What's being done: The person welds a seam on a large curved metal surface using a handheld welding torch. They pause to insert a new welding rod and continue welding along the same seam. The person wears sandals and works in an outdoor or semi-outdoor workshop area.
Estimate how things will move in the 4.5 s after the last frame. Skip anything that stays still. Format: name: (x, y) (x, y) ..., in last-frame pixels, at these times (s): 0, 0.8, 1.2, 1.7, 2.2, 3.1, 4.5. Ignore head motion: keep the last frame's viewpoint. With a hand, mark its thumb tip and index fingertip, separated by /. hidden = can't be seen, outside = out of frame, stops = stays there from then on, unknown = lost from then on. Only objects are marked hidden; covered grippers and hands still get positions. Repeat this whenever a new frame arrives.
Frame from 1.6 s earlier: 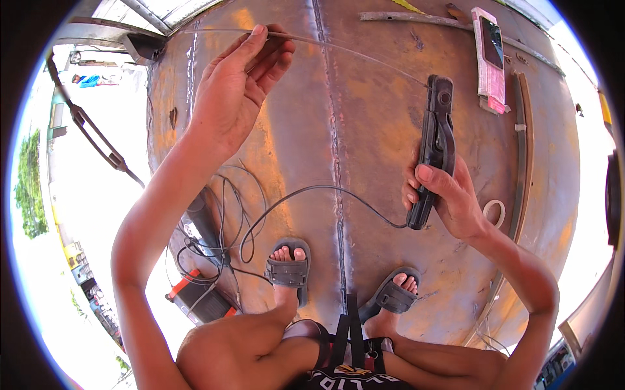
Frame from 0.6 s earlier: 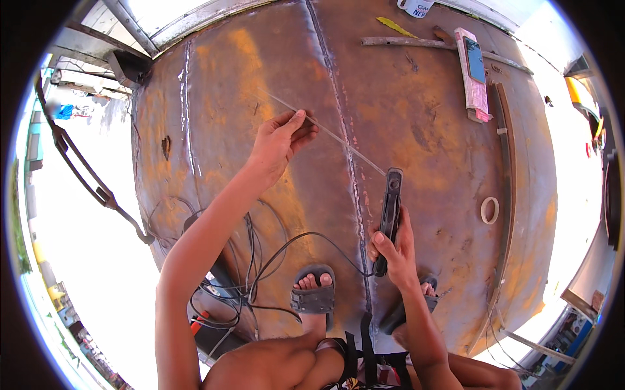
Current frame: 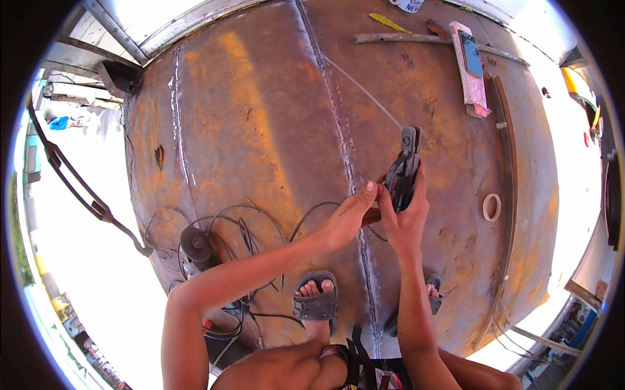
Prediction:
black welding electrode holder: (404, 171) (389, 158) (393, 164) (391, 164) (389, 167) (387, 155) (389, 163)
thin grey welding rod: (364, 91) (349, 89) (353, 93) (351, 95) (349, 99) (349, 91) (353, 99)
left hand: (372, 179)/(388, 183) (360, 172)/(378, 176) (362, 178)/(381, 185) (361, 180)/(379, 185) (360, 185)/(379, 190) (356, 174)/(375, 181) (358, 183)/(376, 192)
right hand: (381, 186)/(415, 157) (367, 179)/(403, 145) (369, 186)/(406, 153) (366, 187)/(399, 156) (364, 193)/(393, 166) (361, 183)/(392, 153) (361, 188)/(389, 168)

